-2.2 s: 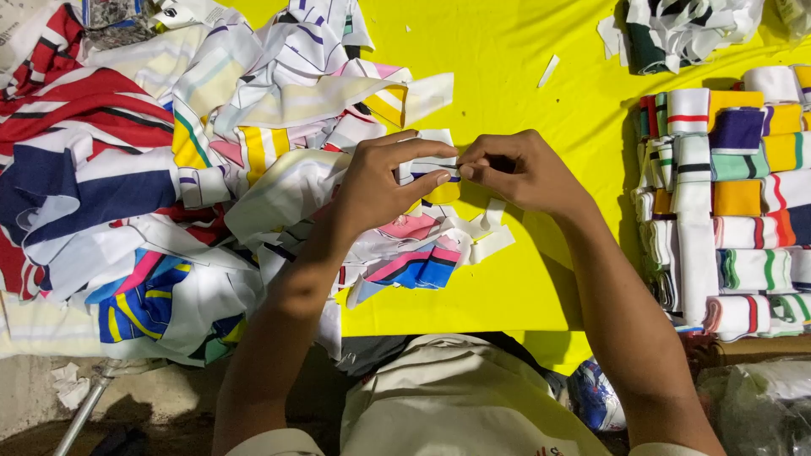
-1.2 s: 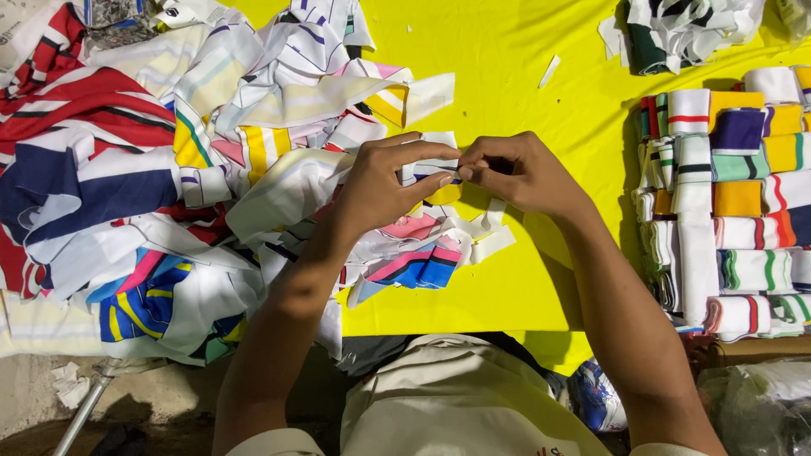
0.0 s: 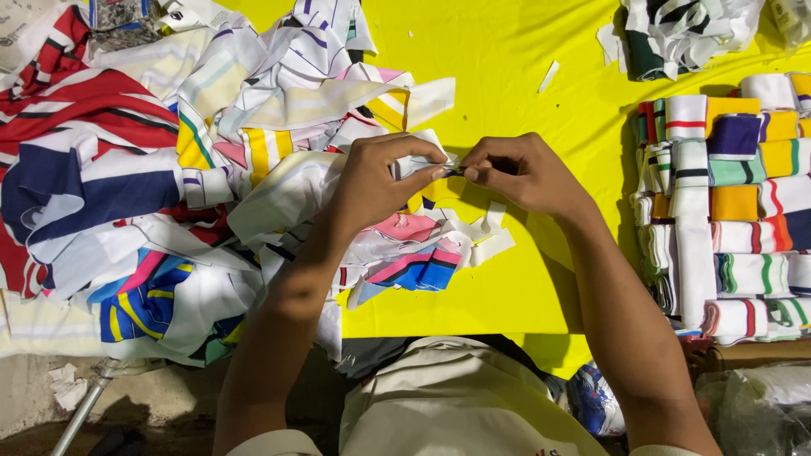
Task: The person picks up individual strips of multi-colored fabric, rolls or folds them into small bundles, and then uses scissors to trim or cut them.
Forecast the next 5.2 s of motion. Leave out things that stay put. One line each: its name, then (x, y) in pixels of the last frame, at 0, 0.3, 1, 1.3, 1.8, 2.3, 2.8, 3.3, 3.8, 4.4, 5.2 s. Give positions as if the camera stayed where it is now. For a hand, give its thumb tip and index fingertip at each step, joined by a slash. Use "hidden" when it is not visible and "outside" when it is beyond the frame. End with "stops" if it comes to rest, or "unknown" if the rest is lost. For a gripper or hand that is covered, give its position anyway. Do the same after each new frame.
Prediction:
white and yellow fabric strip with purple stripe: (428, 168) (426, 168) (429, 171) (429, 171) (432, 173) (432, 173) (432, 172) (433, 173) (431, 170) (439, 171) (451, 178)
red and black thread snips: (466, 168) (467, 168) (466, 173) (466, 173) (467, 173) (468, 173) (467, 173) (469, 172) (468, 172) (504, 149) (492, 146)
left hand: (441, 167)/(447, 154) (438, 170)/(445, 154) (442, 177)/(450, 154) (442, 175)/(450, 154) (449, 178)/(457, 158) (451, 181)/(459, 158) (451, 180)/(459, 158) (451, 178)/(460, 156) (447, 175)/(456, 151) (447, 182)/(445, 142) (422, 158)/(449, 161)
right hand: (468, 173)/(463, 176) (469, 172)/(463, 177) (468, 174)/(466, 180) (469, 174)/(470, 181) (465, 177)/(462, 182) (466, 177)/(463, 182) (466, 178)/(465, 184) (468, 175)/(466, 181) (470, 175)/(468, 181) (468, 169)/(457, 125) (471, 165)/(478, 166)

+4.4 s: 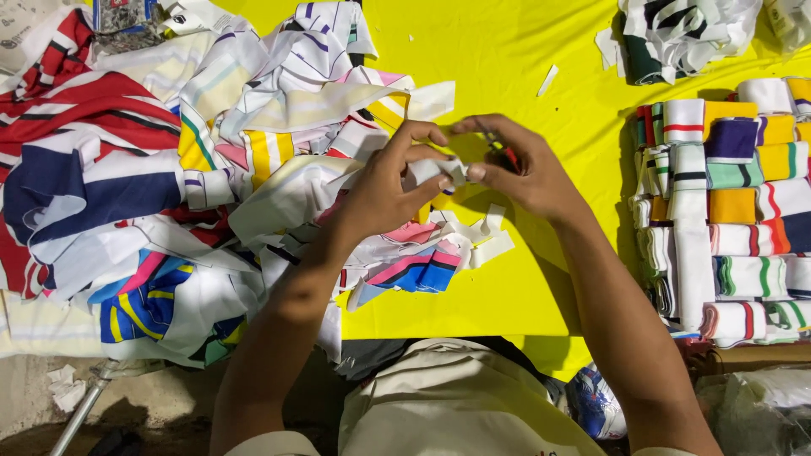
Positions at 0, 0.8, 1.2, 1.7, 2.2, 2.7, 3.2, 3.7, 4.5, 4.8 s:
white and yellow fabric strip with purple stripe: (438, 172) (451, 179) (456, 181) (458, 185) (456, 180) (451, 181) (456, 182) (444, 176) (429, 167) (430, 167)
red and black thread snips: (503, 151) (492, 148) (488, 151) (485, 152) (481, 152) (486, 145) (493, 136) (475, 149) (463, 167) (464, 168)
left hand: (447, 183)/(445, 144) (422, 159)/(448, 162) (446, 183)/(455, 177) (453, 183)/(462, 176) (449, 186)/(456, 174) (440, 174)/(453, 169) (445, 176)/(456, 170) (434, 160)/(446, 149) (437, 165)/(447, 145) (441, 169)/(454, 148)
right hand: (468, 171)/(457, 127) (470, 167)/(478, 167) (471, 169)/(476, 170) (474, 169)/(477, 170) (469, 169)/(471, 174) (470, 165)/(473, 160) (470, 163)/(469, 147) (484, 152)/(461, 156) (474, 173)/(462, 166) (468, 175)/(458, 169)

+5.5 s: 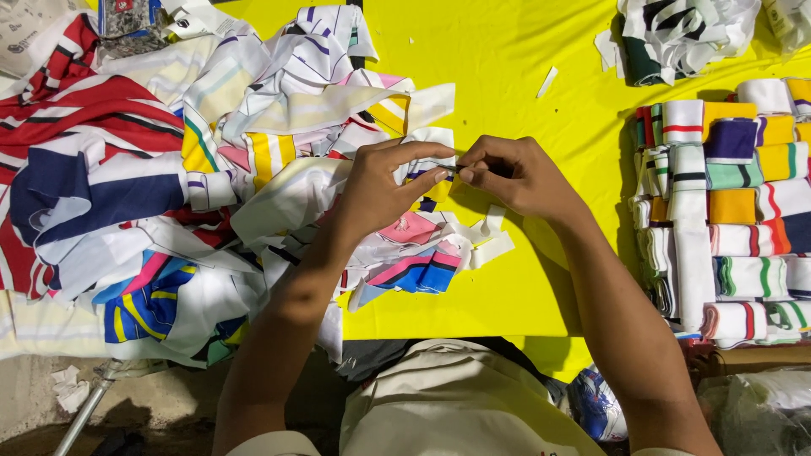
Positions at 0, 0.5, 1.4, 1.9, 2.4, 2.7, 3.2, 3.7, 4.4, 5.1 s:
white and yellow fabric strip with purple stripe: (431, 167) (432, 167) (429, 175) (428, 163) (428, 168) (431, 173) (432, 174) (431, 160) (446, 173) (448, 177)
red and black thread snips: (465, 167) (466, 167) (463, 166) (463, 165) (464, 167) (465, 170) (466, 170) (465, 169) (485, 160) (495, 146)
left hand: (443, 171)/(454, 148) (443, 169)/(454, 148) (435, 159)/(444, 153) (435, 163)/(445, 145) (440, 172)/(452, 153) (445, 178)/(455, 159) (445, 177)/(457, 156) (435, 167)/(450, 135) (439, 169)/(435, 155) (430, 151)/(452, 138)
right hand: (470, 175)/(459, 172) (472, 175)/(462, 173) (475, 173)/(464, 167) (474, 174)/(465, 167) (471, 175)/(463, 171) (466, 176)/(460, 177) (467, 176)/(463, 177) (474, 176)/(468, 176) (465, 178)/(463, 166) (473, 167)/(473, 151)

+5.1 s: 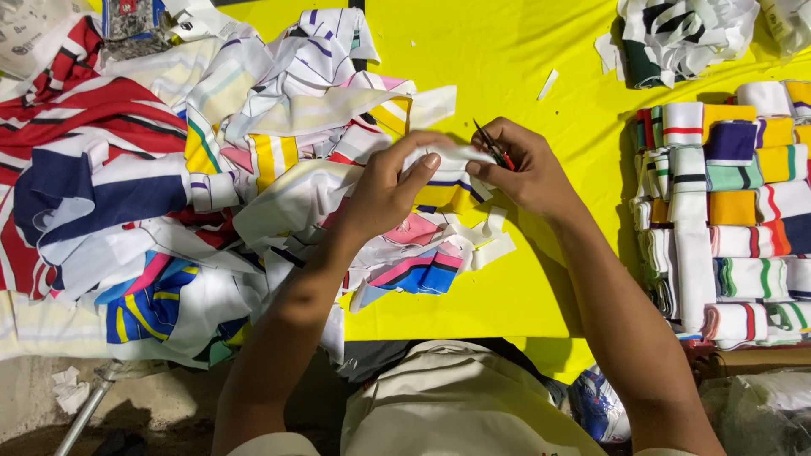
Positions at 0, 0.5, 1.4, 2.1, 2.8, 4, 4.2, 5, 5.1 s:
white and yellow fabric strip with purple stripe: (449, 179) (454, 181) (459, 186) (452, 182) (429, 170) stops
red and black thread snips: (495, 148) (495, 144) (498, 143) (496, 144) (468, 169) (470, 166) stops
left hand: (432, 153)/(453, 140) (435, 167)/(460, 163) (447, 181)/(461, 177) (446, 178)/(453, 167) (439, 165)/(441, 148) (447, 172)/(453, 152) stops
right hand: (474, 169)/(474, 153) (484, 164)/(475, 147) (481, 163)/(473, 147) (481, 154)/(478, 145) (467, 179)/(457, 165) (469, 171)/(459, 166) stops

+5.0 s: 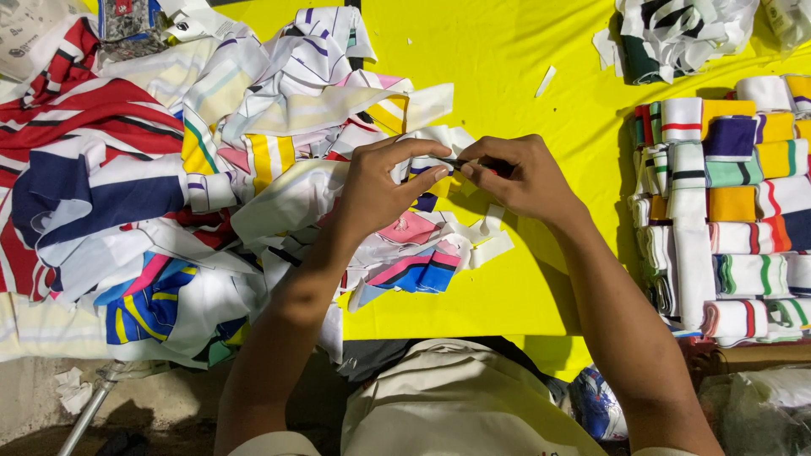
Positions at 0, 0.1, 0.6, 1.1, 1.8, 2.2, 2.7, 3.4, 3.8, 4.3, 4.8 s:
left hand: (444, 169)/(450, 149) (446, 169)/(450, 148) (428, 160)/(445, 144) (429, 158)/(441, 150) (433, 165)/(442, 151) (437, 170)/(447, 156) (443, 177)/(452, 160) (444, 181)/(455, 159) (442, 180)/(453, 156) (436, 176)/(450, 153) (426, 159)/(433, 125)

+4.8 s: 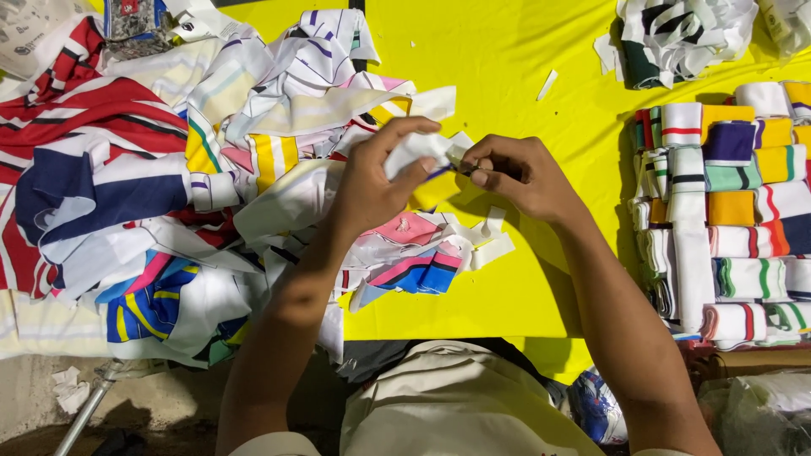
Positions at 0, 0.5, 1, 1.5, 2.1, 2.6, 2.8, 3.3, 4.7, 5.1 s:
white and yellow fabric strip with purple stripe: (426, 162) (438, 175) (450, 174) (445, 169) (446, 170) (452, 171) (452, 170) (452, 168) (422, 173) (423, 173)
red and black thread snips: (471, 165) (503, 150) (491, 152) (492, 149) (496, 147) (505, 135) (509, 134) (516, 130) (459, 171) (462, 166)
left hand: (429, 160)/(437, 126) (445, 183)/(451, 144) (426, 165)/(449, 172) (443, 167)/(439, 155) (434, 150)/(427, 158) (433, 172)/(451, 160) (440, 176)/(449, 158) (440, 175)/(449, 166) (425, 165)/(431, 149) (425, 165)/(431, 150)
right hand: (474, 177)/(464, 171) (466, 162)/(459, 143) (467, 175)/(464, 168) (464, 171)/(461, 169) (466, 166)/(468, 162) (474, 154)/(476, 153) (475, 152)/(477, 149) (481, 145)/(483, 145) (472, 174)/(457, 165) (464, 175)/(455, 167)

